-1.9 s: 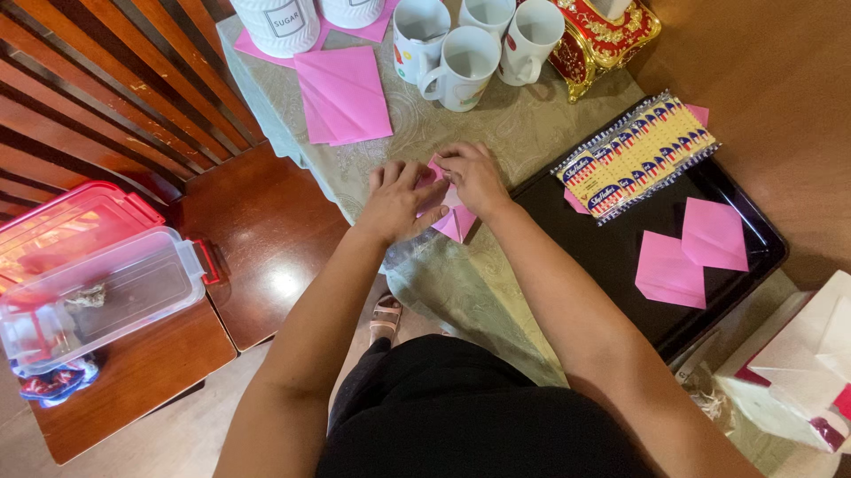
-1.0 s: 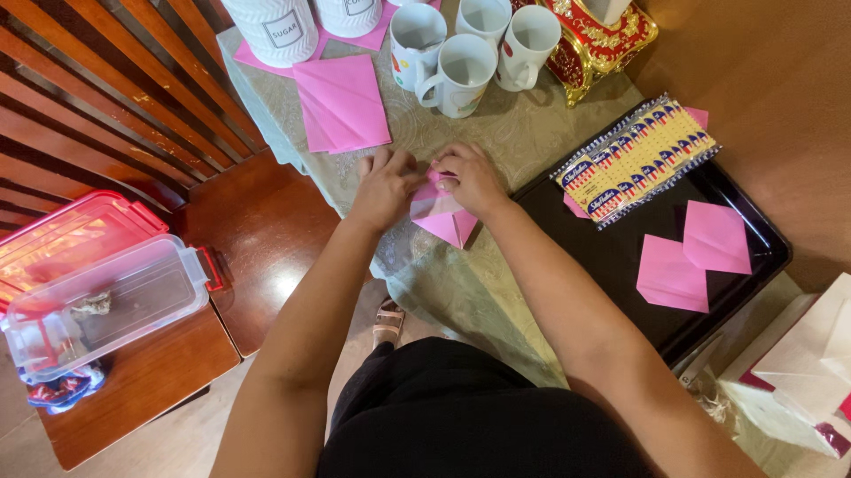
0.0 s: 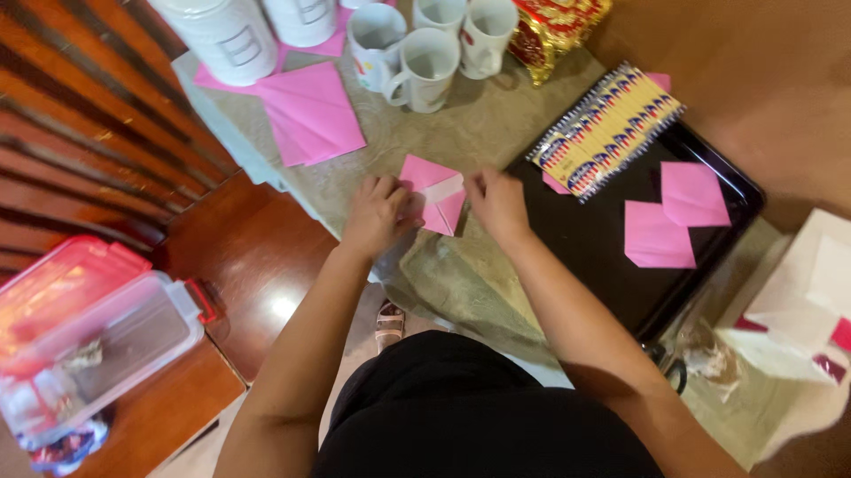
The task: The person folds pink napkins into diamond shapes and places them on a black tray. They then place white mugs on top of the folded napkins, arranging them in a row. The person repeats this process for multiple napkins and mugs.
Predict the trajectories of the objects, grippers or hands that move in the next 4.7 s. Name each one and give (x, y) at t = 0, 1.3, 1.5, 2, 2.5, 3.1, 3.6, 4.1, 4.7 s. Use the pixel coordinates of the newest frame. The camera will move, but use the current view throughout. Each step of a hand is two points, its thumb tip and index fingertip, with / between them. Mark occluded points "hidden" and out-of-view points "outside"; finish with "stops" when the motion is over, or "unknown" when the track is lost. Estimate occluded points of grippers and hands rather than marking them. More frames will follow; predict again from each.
folded pink napkin: (433, 193) (635, 283) (651, 286) (660, 283) (662, 279) (649, 281) stops
left hand: (416, 224)/(409, 196) (636, 249)/(653, 240) (667, 248)/(681, 246) (641, 255)/(644, 252) (639, 252)/(643, 249) (623, 244)/(632, 237) (620, 247)/(630, 242) (624, 256)/(630, 246) (621, 246)/(635, 241)
right hand: (467, 179)/(473, 179) (699, 312)/(704, 297) (705, 307)/(713, 296) (706, 305)/(716, 299) (702, 305)/(718, 298) (693, 307)/(698, 302) (689, 311)/(691, 304) (684, 309)/(689, 305) (697, 312)/(700, 302)

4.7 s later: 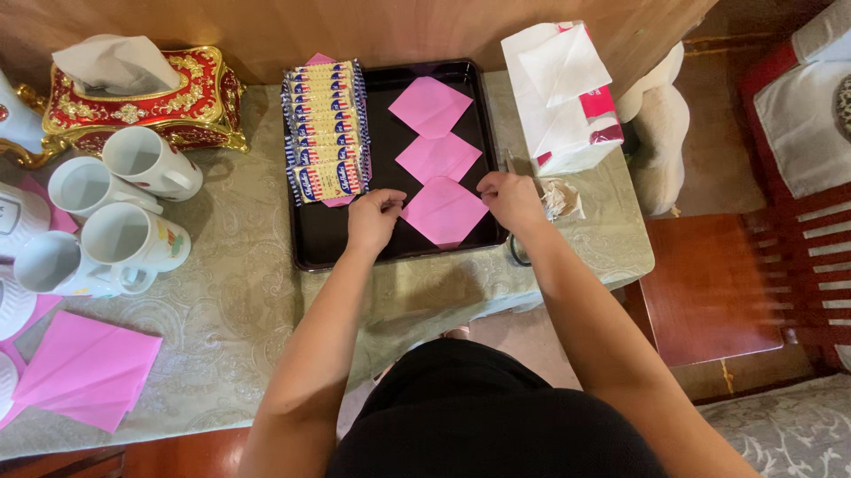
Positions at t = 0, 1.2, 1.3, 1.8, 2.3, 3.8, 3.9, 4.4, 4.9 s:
left hand: (399, 207)/(403, 193) (405, 219)/(413, 202) (404, 221)/(413, 204) (405, 219)/(413, 204) (436, 233)/(430, 193) (445, 206)/(440, 173) (452, 208)/(444, 170) (425, 143)/(416, 107) (437, 126)/(425, 98)
right hand: (486, 195)/(481, 187) (481, 199)/(480, 195) (482, 200)/(480, 194) (484, 200)/(482, 200) (466, 222)/(461, 193) (459, 195)/(453, 169) (457, 181)/(450, 154) (455, 134)/(438, 105) (447, 126)/(438, 100)

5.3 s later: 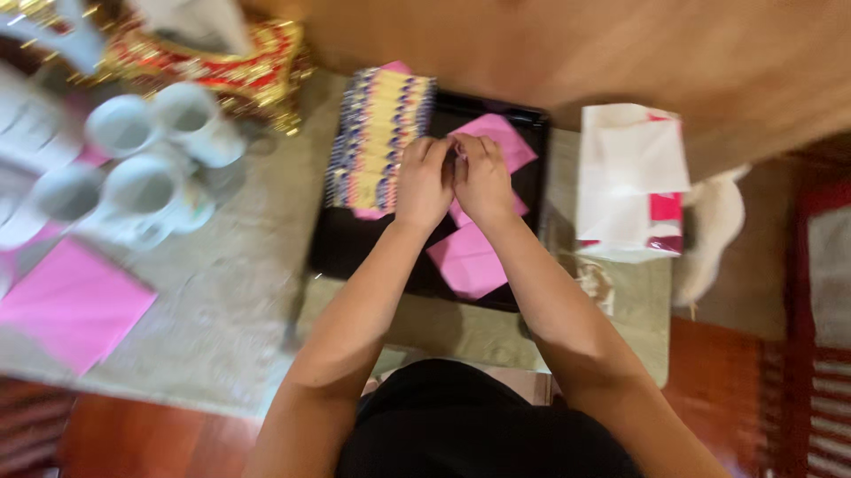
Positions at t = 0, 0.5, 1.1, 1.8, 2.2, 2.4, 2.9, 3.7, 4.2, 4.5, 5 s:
white mug with orange, yellow and green print: (157, 194) (157, 194) (165, 198) (303, 178) (377, 184) (400, 180) (489, 132) (492, 127) (495, 133) (494, 137) (491, 140)
left hand: (447, 166)/(450, 143) (255, 230)/(247, 213) (168, 243)/(150, 222) (245, 195)/(258, 197) (335, 191)/(347, 201) (362, 197)/(368, 198) (456, 197)/(458, 186) (500, 203)/(489, 178) (499, 206)/(489, 180) (497, 207)/(488, 183) (456, 208)/(462, 187)
right hand: (462, 158)/(456, 136) (272, 220)/(254, 204) (204, 252)/(182, 225) (299, 206)/(325, 162) (381, 210)/(411, 157) (408, 208)/(434, 159) (496, 138)/(529, 91) (492, 145)/(503, 82) (501, 155)/(510, 86) (506, 152)/(523, 85) (478, 196)/(483, 181)

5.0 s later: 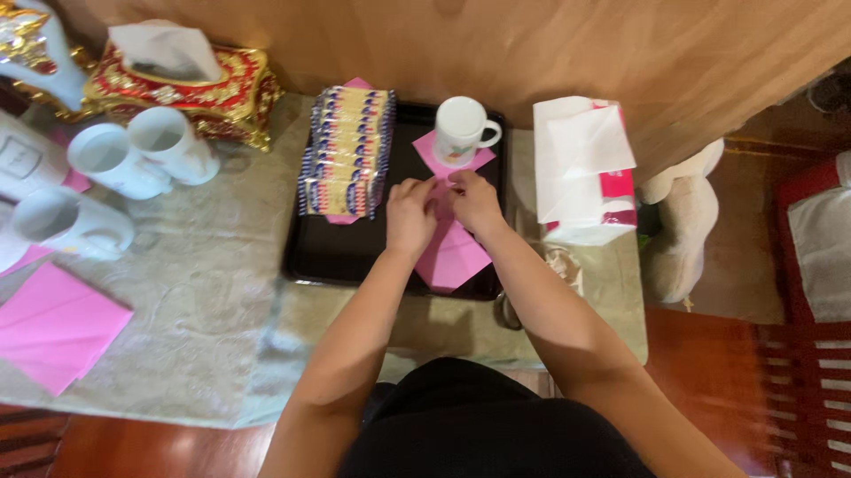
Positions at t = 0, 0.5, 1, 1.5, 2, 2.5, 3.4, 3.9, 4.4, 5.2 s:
white mug with purple floral print: (114, 161) (114, 161) (114, 161) (114, 161) (114, 161) (114, 161) (114, 161) (114, 161) (136, 183) (303, 199)
white spoon and metal spoon: hidden hidden (71, 242) (71, 242) (53, 245) (104, 269) (139, 293) (117, 304) stops
left hand: (431, 203)/(434, 182) (300, 223)/(293, 202) (170, 263)/(163, 251) (124, 277)/(105, 273) (113, 274)/(100, 279) outside/(12, 304) (40, 311)/(36, 296) (108, 270)/(96, 256) (106, 263)/(99, 246) (255, 210)/(277, 195)
right hand: (453, 191)/(456, 176) (309, 206)/(302, 192) (189, 240)/(179, 229) (70, 276)/(49, 231) (49, 249)/(40, 244) (111, 259)/(100, 258) (126, 268)/(142, 247) (163, 236)/(161, 211) (160, 227)/(165, 212) (345, 192)/(346, 203)

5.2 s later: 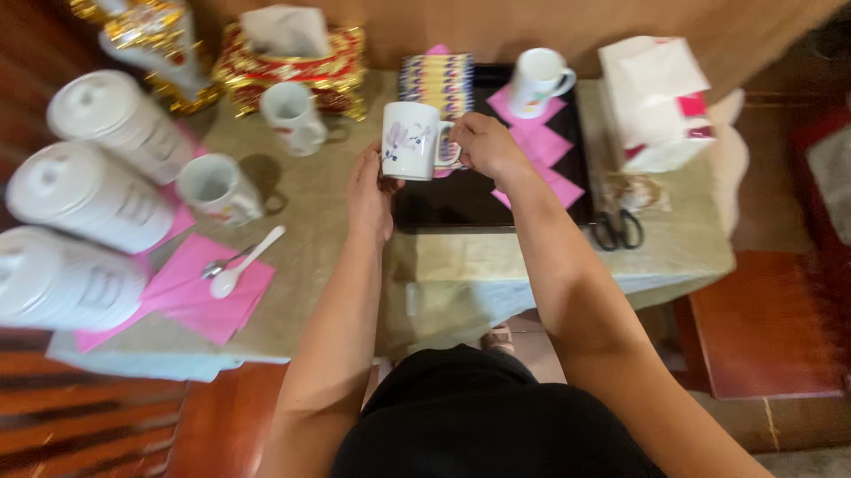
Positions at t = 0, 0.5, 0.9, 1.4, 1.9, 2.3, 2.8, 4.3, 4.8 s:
white mug with orange, yellow and green print: (536, 81) (536, 81) (536, 81) (536, 81) (536, 81) (536, 81) (536, 81) (542, 62) (539, 57)
white mug with purple floral print: (411, 141) (539, 135) (567, 108) (555, 115) (551, 117) (553, 113) (548, 109) (543, 115) (543, 106)
left hand: (373, 152)/(386, 140) (521, 132)/(509, 131) (554, 130)/(543, 140) (508, 137)/(510, 129) (503, 133)/(506, 126) (521, 143)/(520, 137) (544, 169)/(543, 155) (554, 137)/(533, 90) (555, 123)/(539, 77)
right hand: (452, 128)/(451, 140) (574, 105)/(559, 110) (578, 131)/(588, 71) (566, 134)/(571, 70) (568, 135)/(572, 71) (565, 131)/(575, 70) (560, 127)/(574, 68) (550, 68)/(564, 21) (553, 66)/(561, 27)

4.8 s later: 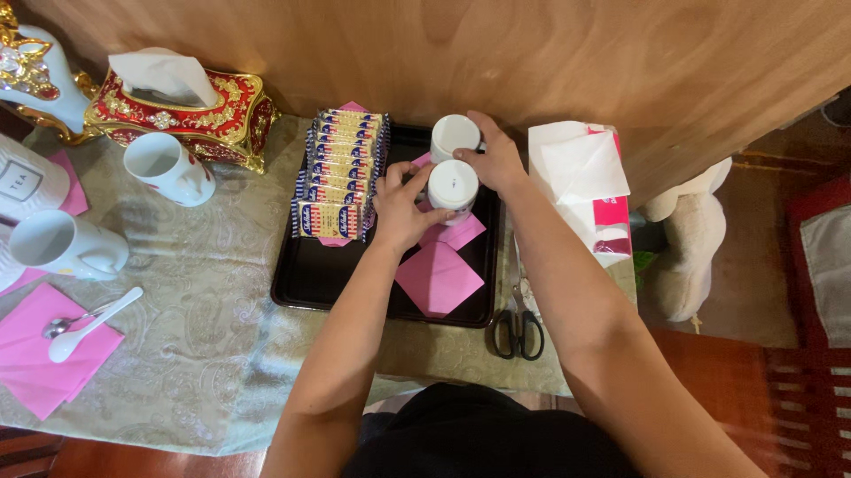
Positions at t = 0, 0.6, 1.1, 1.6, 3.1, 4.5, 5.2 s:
folded pink napkin: (437, 279) (437, 279) (437, 279) (448, 285) (446, 286) (430, 308) (430, 308)
white spoon and metal spoon: (88, 325) (88, 325) (88, 325) (88, 325) (88, 325) (88, 325) (85, 365)
left hand: (450, 219)/(435, 169) (450, 216)/(434, 165) (420, 188)/(406, 159) (410, 265)/(421, 259) (418, 291)/(423, 281) (125, 369)/(118, 363) outside
right hand: (458, 155)/(471, 116) (469, 145)/(478, 109) (489, 131)/(491, 110) (450, 210)/(448, 206) (457, 242)/(482, 208) (142, 359)/(105, 346) (96, 373)/(59, 367)

